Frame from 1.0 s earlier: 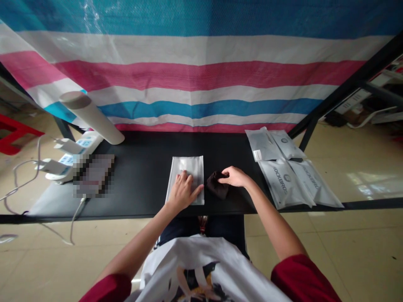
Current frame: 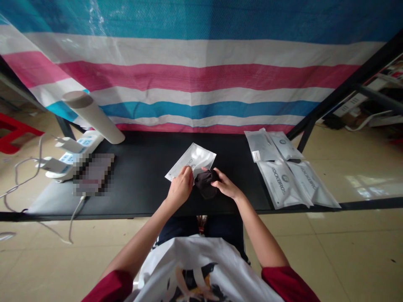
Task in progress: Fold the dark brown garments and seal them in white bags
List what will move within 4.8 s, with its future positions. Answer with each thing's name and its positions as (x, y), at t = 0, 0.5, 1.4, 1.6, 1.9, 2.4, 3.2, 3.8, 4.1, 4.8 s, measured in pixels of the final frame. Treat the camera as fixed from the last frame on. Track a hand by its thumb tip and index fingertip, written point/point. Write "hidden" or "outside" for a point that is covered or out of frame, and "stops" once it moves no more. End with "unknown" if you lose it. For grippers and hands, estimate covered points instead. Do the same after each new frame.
white zip bag with logo: (191, 164) (195, 162) (186, 173) (191, 172) (189, 171) (191, 179) (196, 164) (199, 170) (202, 173) (204, 178)
left hand: (192, 174)/(194, 173) (195, 174)/(196, 174) (200, 179)/(202, 181) (199, 179)/(202, 183) (203, 179)/(203, 186) (201, 181)/(198, 189) (199, 181)/(200, 183) (207, 184)/(208, 185) (211, 184)/(212, 184) (219, 186)/(218, 187)
right hand: (211, 183)/(205, 175) (212, 181)/(208, 176) (211, 172)/(211, 170) (212, 174)/(212, 170) (205, 175)/(209, 168) (205, 182)/(203, 176) unknown

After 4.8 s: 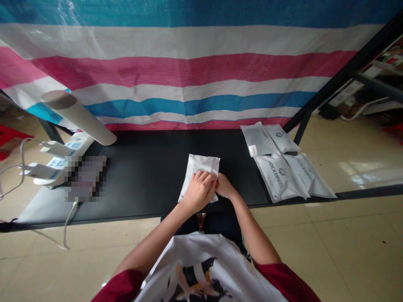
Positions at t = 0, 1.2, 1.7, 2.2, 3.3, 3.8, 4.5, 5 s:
white zip bag with logo: (200, 176) (194, 168) (200, 187) (194, 181) (173, 170) (141, 145) (134, 144) (134, 144)
white zip bag with logo: (278, 177) (278, 177) (278, 177) (278, 177) (278, 177) (278, 177) (217, 188) (196, 199)
left hand: (216, 183)/(215, 185) (209, 187)/(211, 188) (217, 208)/(220, 209) (212, 203)/(212, 204) (193, 199)/(190, 184) (163, 166)/(155, 156) (173, 162)/(168, 155) (199, 164)/(199, 166)
right hand: (208, 182)/(206, 183) (211, 183)/(215, 182) (212, 161)/(214, 159) (207, 155)/(210, 157) (206, 159)/(208, 160) (248, 163)/(251, 157) (222, 191)/(227, 177) (204, 168)/(203, 166)

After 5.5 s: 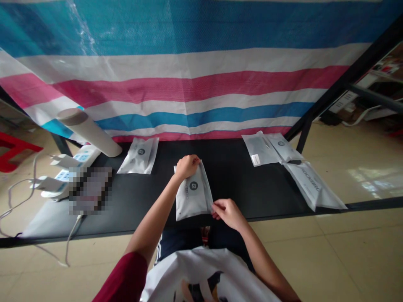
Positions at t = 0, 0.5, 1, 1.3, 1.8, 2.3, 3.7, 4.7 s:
white zip bag with logo: (193, 191) (196, 190) (197, 191) (199, 193) (203, 206) stops
dark brown garment: hidden hidden hidden (234, 182) (205, 184) (200, 182) (204, 185) (198, 177)
left hand: (199, 162)/(200, 162) (199, 178)/(197, 166) (198, 183)/(194, 168) (207, 188)/(203, 173) (190, 192)/(179, 171) (184, 191)/(181, 172) (181, 191)/(183, 186) (190, 187)/(183, 169)
right hand: (209, 204)/(209, 210) (213, 189)/(209, 188) (203, 187)/(203, 183) (234, 179)/(231, 176) (222, 179)/(221, 183) (218, 184)/(221, 178) (234, 174)/(227, 178) (211, 187)/(218, 166)

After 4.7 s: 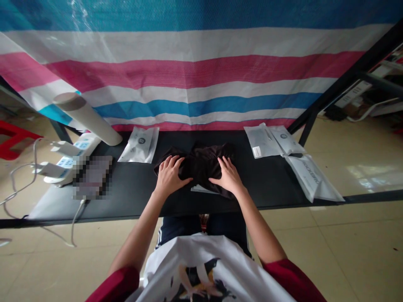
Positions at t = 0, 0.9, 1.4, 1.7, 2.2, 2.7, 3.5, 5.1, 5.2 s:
dark brown garment: (198, 168) (200, 172) (195, 174) (195, 174) (195, 174) (194, 172) (208, 170) (202, 169) (202, 168)
left hand: (190, 177)/(183, 159) (162, 172)/(154, 166) (156, 177)/(154, 179) (152, 176)/(152, 177) (153, 176)/(151, 177) (147, 174)/(146, 174) (194, 182)/(195, 174) (184, 170)/(184, 168) (182, 171)/(184, 170)
right hand: (211, 178)/(218, 158) (235, 167)/(233, 163) (232, 172)/(230, 167) (231, 172)/(230, 168) (230, 173)/(229, 169) (228, 174)/(227, 169) (229, 175)/(228, 172) unknown

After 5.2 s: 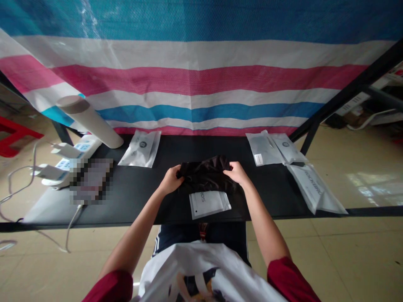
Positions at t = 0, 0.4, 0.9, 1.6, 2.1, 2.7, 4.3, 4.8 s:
dark brown garment: (203, 174) (204, 179) (206, 189) (207, 184) (206, 185) (206, 178) (203, 167) (206, 166)
left hand: (183, 177)/(185, 176) (188, 185)/(186, 174) (176, 194)/(179, 197) (206, 230)/(219, 212) (207, 220)/(213, 205) (208, 180)/(198, 168) (192, 222)/(201, 203) unknown

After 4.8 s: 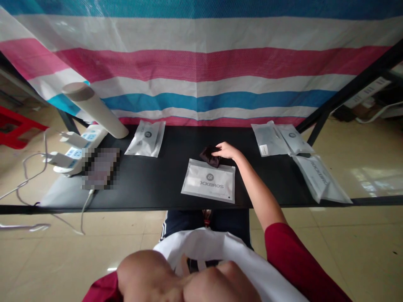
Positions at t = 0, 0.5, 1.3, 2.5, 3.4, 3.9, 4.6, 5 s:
white zip bag with logo: (209, 181) (209, 181) (198, 178) (203, 170) (200, 168) (201, 175) (202, 167) (202, 168)
dark brown garment: (210, 156) (212, 156) (226, 178) (219, 178) hidden hidden hidden hidden
right hand: (211, 157)/(213, 154) (213, 156)/(215, 153) (229, 181)/(231, 174) (221, 173)/(218, 168) (211, 172)/(209, 174) (208, 176)/(208, 179) (223, 174)/(220, 171) (218, 183)/(221, 185)

